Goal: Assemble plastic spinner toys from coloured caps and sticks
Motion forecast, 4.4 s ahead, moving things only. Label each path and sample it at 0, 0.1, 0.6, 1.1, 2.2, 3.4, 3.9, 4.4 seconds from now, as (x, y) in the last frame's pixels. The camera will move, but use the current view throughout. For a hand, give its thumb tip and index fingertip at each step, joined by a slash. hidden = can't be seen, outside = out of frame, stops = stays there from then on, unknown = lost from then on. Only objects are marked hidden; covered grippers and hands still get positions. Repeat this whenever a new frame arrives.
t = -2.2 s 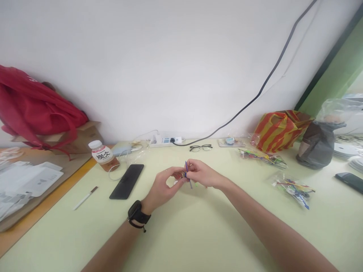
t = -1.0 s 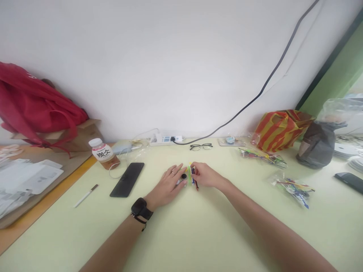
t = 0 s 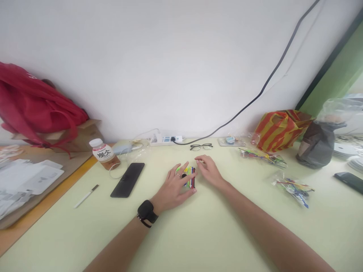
clear plastic parts bag: (292, 188) (292, 188) (282, 187) (237, 185) (240, 154) hidden hidden hidden
red cap: hidden hidden hidden hidden hidden (202, 168) (203, 160) (203, 162)
red stick: hidden hidden hidden hidden hidden (206, 170) (207, 157) (209, 162)
yellow stick: hidden hidden hidden hidden (221, 171) (218, 182) stops
left hand: (194, 191)/(197, 175) (194, 192)/(198, 176) (192, 185)/(197, 173) (195, 170)/(199, 163) (219, 178)/(219, 171) (208, 160)/(209, 157) (209, 151)/(202, 152) (206, 164)/(207, 162)
right hand: (198, 162)/(195, 161) (206, 161)/(203, 160) (283, 186)/(283, 178) (236, 175)/(241, 171) (242, 142)/(241, 140) (221, 177)/(217, 179) (202, 159)/(201, 155) (207, 163)/(205, 162)

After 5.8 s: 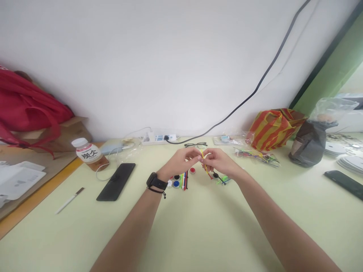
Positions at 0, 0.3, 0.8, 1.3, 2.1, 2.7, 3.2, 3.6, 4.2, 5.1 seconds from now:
yellow cap: (203, 159) (203, 158) (201, 171) (199, 170) stops
yellow stick: (204, 162) (205, 158) hidden hidden (203, 178) stops
black cap: (216, 175) (216, 175) hidden hidden (216, 169) (201, 157) (201, 179) (195, 178) (194, 178) (192, 178)
black stick: (219, 179) (219, 179) hidden hidden (214, 165) (205, 156) (209, 163) (205, 174) stops
blue cap: hidden hidden hidden hidden hidden hidden hidden (229, 176) (232, 170) (203, 163)
blue stick: hidden hidden hidden (235, 179) (235, 179) (235, 179) (235, 179) (235, 179) (236, 174) (204, 161)
left hand: (201, 160)/(203, 159) (204, 162)/(206, 161) (201, 175)/(203, 174) (198, 175)/(199, 172) (197, 175)/(197, 169) (205, 161)/(207, 155) (202, 185)/(202, 182) (197, 184)/(198, 179) (197, 178)/(196, 170) (204, 164)/(205, 163)
right hand: (199, 163)/(203, 161) (203, 162)/(204, 159) (205, 168)/(204, 167) (209, 171)/(205, 174) (216, 168)/(217, 170) (204, 159)/(203, 158) (208, 166)/(206, 163) (221, 172)/(224, 169) (234, 168)/(232, 168) (205, 163)/(205, 161)

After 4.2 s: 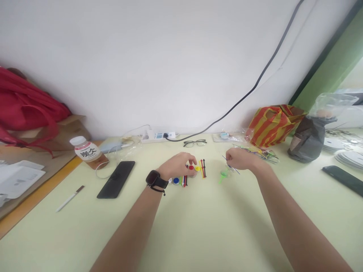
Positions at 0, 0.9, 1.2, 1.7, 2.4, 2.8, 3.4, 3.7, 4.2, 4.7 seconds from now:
blue cap: (231, 167) (202, 159) (202, 165) (201, 175) (198, 174) stops
blue stick: (235, 170) (203, 157) (210, 157) (206, 172) stops
green cap: (223, 174) (223, 174) (223, 174) hidden hidden (224, 173) (201, 152) (197, 145) (198, 150) (197, 151)
green stick: (223, 178) hidden hidden hidden hidden (223, 176) (209, 155) (204, 152) (199, 149) (196, 155)
left hand: (196, 175)/(196, 167) (203, 161)/(205, 160) (203, 176)/(201, 175) (203, 180)/(203, 173) (195, 178)/(195, 168) (195, 179)/(196, 169) (204, 152)/(206, 147) (204, 149)/(200, 138) (204, 153)/(200, 147) (205, 152)/(201, 152)
right hand: (233, 165)/(231, 165) (205, 160)/(204, 158) (210, 162)/(208, 160) (205, 169)/(201, 170) (210, 168)/(207, 168) (227, 177)/(223, 171) (205, 149)/(200, 152) (198, 147)/(200, 153) (199, 153)/(200, 153) (199, 155)/(200, 153)

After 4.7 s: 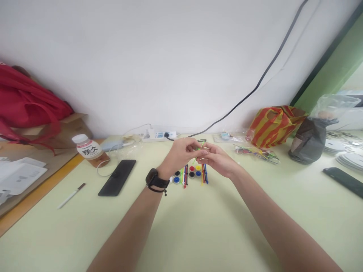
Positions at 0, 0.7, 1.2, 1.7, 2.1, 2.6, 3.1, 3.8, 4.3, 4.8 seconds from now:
green cap: (199, 150) (196, 169) (194, 181) stops
green stick: (197, 155) (205, 166) (210, 174) (210, 174) (210, 174) (210, 174) (210, 174) (210, 174) (210, 174) (210, 177)
white cap: hidden hidden (235, 169) (212, 153) (206, 155) (202, 185) (199, 181) stops
white stick: hidden hidden (237, 169) (214, 151) (206, 152) (216, 161) hidden hidden hidden hidden
left hand: (207, 151)/(202, 152) (206, 184)/(201, 178) (193, 187)/(198, 182) (209, 157)/(210, 152) (207, 164)/(204, 163) (201, 191)/(203, 187) (199, 186)/(203, 183) (204, 180)/(203, 169) (193, 182)/(196, 168) (195, 175)/(194, 164)
right hand: (200, 155)/(201, 153) (210, 165)/(209, 161) (240, 172)/(235, 170) (213, 156)/(215, 156) (209, 158)/(207, 157) (215, 166)/(214, 162) (203, 170)/(202, 168) (210, 173)/(205, 168) (212, 169)/(209, 169) (211, 172)/(211, 173)

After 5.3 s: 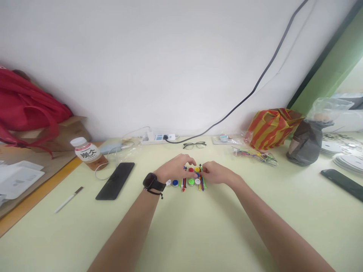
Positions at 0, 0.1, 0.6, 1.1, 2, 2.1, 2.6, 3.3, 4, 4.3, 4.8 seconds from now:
clear plastic parts bag: (244, 153) (244, 153) (244, 153) (244, 153) (241, 157) (241, 159) (239, 162) (236, 175) (229, 172) (229, 176) (225, 172)
left hand: (197, 176)/(196, 167) (192, 168)/(191, 164) (184, 171)/(185, 161) (183, 180)/(185, 168) (173, 174)/(173, 163) (175, 175)/(175, 163) (173, 172)/(171, 158) (172, 171)/(171, 166) (177, 178)/(179, 168) (176, 175)/(180, 165) (208, 182)/(206, 184)
right hand: (203, 175)/(206, 178) (202, 174)/(206, 178) (193, 174)/(191, 163) (187, 182)/(185, 168) (235, 171)/(235, 167) (233, 171)/(235, 172) (238, 166)/(240, 158) (237, 178)/(235, 170) (233, 168)/(238, 163) (233, 168)/(234, 159) (231, 161)/(223, 147)

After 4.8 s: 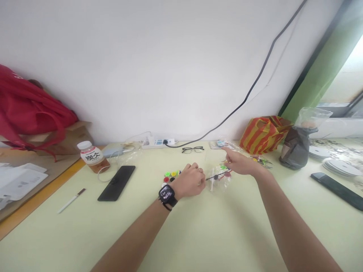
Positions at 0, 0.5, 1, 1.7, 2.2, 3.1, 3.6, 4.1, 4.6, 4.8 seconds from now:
clear plastic parts bag: (221, 175) (225, 169) (227, 162) (232, 155) (235, 151) (235, 151) (239, 162) (239, 156) hidden hidden
white cap-and-stick spinner: (213, 180) (213, 183) (213, 183) (213, 183) (213, 183) (213, 183) (212, 177) (209, 161) (199, 158) (201, 159)
green cap-and-stick spinner: hidden (228, 166) (216, 174) (216, 174) (216, 174) (216, 174) (216, 174) (216, 174) (211, 173) (227, 183)
black cap-and-stick spinner: (216, 177) (218, 179) (219, 180) (220, 183) (220, 183) (220, 183) (220, 183) (220, 183) (220, 183) (228, 195)
blue cap-and-stick spinner: hidden hidden (223, 175) (230, 186) (230, 186) (230, 186) (230, 186) (230, 186) (230, 186) (234, 190)
red cap-and-stick spinner: (228, 174) (227, 175) (232, 178) (232, 178) (232, 178) (232, 178) (232, 178) (232, 178) (232, 178) (242, 179)
yellow cap-and-stick spinner: hidden hidden hidden (232, 153) (238, 149) (225, 177) (230, 177) (230, 177) (234, 180) (236, 181)
left hand: (206, 184)/(204, 187) (212, 181)/(210, 179) (215, 187)/(212, 183) (215, 183)/(212, 183) (218, 181)/(215, 177) (224, 174)/(219, 169) (213, 184)/(214, 177) (208, 161)/(210, 159) (197, 157)/(199, 156) (201, 157)/(200, 153)
right hand: (227, 164)/(220, 152) (234, 159)/(226, 147) (229, 154)/(237, 155) (238, 152)/(241, 152) (242, 145)/(238, 145) (235, 140)/(241, 145) (244, 142)/(251, 148) (246, 145)/(250, 149) (216, 178)/(214, 177) (225, 180)/(222, 174)

